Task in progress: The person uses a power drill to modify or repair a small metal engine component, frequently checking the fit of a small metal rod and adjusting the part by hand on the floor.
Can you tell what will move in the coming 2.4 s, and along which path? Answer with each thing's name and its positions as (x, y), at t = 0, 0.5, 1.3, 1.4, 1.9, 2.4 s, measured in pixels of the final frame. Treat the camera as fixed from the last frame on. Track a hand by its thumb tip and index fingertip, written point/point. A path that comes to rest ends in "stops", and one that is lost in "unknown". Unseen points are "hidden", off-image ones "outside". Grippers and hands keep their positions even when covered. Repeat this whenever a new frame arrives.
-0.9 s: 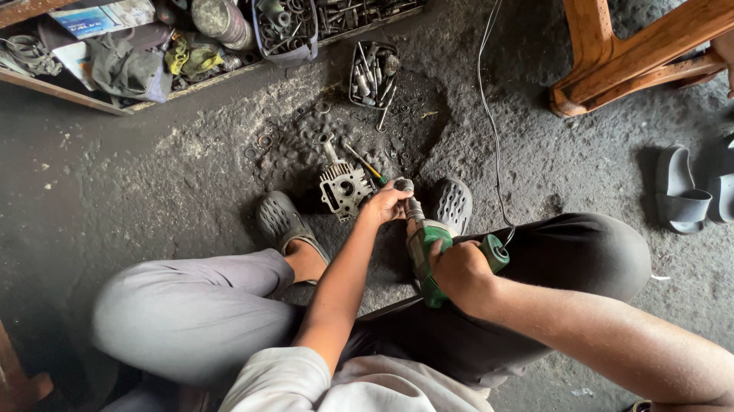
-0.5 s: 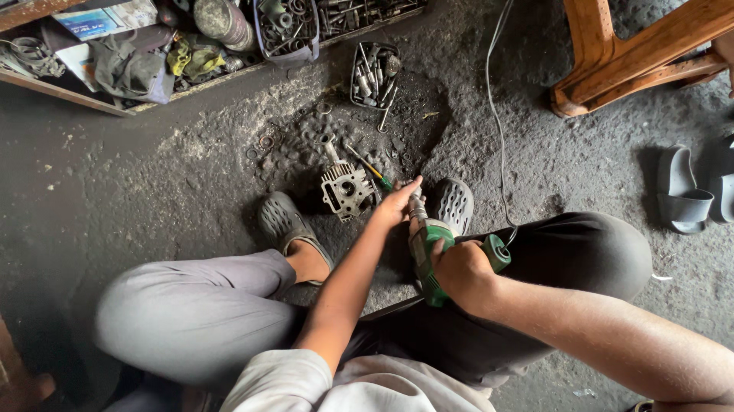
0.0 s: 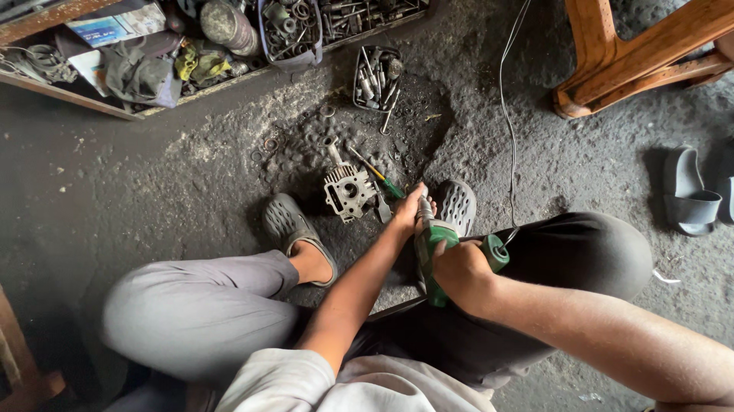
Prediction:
green power drill: (438, 246) (427, 244) (374, 203) (371, 187) (319, 174) (337, 189)
left hand: (420, 182)/(427, 193) (417, 189)/(416, 194) (351, 176)/(355, 175) (347, 170)/(348, 172) (358, 203)/(317, 203) (353, 209)/(315, 194)
right hand: (465, 279)/(443, 240) (457, 271)/(429, 237) (388, 188)/(346, 182) (383, 182)/(339, 172) (350, 166)/(321, 155) (379, 194)/(343, 166)

